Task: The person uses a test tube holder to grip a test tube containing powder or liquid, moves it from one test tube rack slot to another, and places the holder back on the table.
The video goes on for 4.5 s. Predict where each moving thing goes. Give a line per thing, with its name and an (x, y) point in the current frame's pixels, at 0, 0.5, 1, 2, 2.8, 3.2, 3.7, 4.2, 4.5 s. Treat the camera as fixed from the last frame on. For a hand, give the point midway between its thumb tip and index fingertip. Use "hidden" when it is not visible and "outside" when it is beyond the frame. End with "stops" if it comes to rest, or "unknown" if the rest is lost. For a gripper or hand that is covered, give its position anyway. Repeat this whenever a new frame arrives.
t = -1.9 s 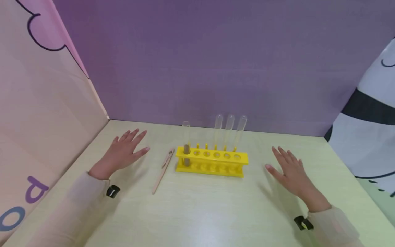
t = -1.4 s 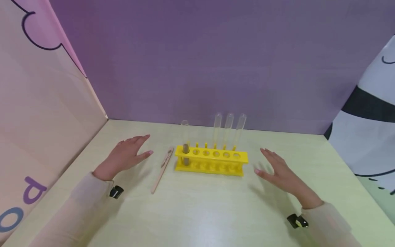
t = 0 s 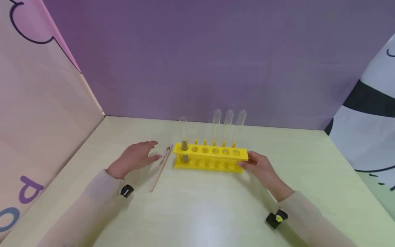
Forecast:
wooden test tube holder: (163, 165) (163, 165) (164, 164) (164, 166) (164, 158) (162, 150) (157, 142) (153, 132) (151, 129)
left hand: (159, 150) (165, 157) (165, 160) (167, 166) (164, 161) (161, 153) (158, 146) (153, 135) (153, 131)

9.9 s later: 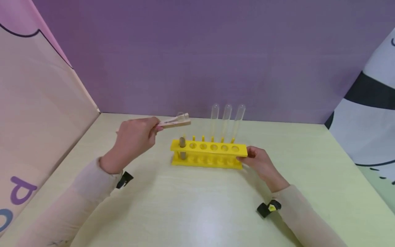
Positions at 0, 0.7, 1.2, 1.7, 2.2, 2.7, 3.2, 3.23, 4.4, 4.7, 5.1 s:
wooden test tube holder: (161, 125) (162, 129) (162, 131) (163, 135) (164, 137) (164, 140) (165, 142) (165, 142) (166, 145) stops
left hand: (160, 128) (162, 131) (163, 135) (164, 139) (163, 142) (164, 145) (165, 147) (165, 147) (165, 151) stops

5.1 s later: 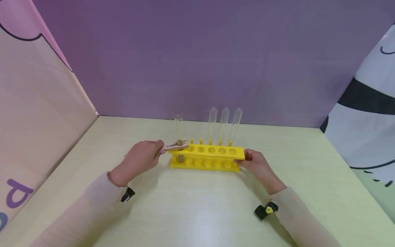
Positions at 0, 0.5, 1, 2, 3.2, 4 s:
wooden test tube holder: (164, 148) (163, 148) (163, 147) (161, 141) (160, 132) (159, 129)
glass test tube with brown powder: (180, 139) (180, 140) (180, 138) (178, 131) (179, 123) (177, 120)
left hand: (164, 153) (165, 152) (164, 151) (163, 144) (162, 135) (160, 132)

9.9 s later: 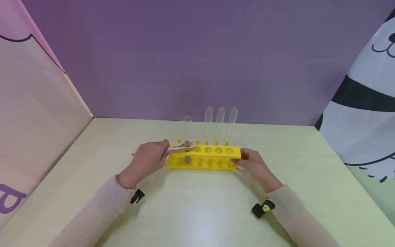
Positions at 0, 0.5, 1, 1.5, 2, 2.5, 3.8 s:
wooden test tube holder: (169, 149) (169, 149) (169, 148) (169, 145) (168, 140) (168, 137) (166, 129)
left hand: (170, 152) (169, 152) (170, 151) (169, 148) (168, 143) (168, 140) (165, 133)

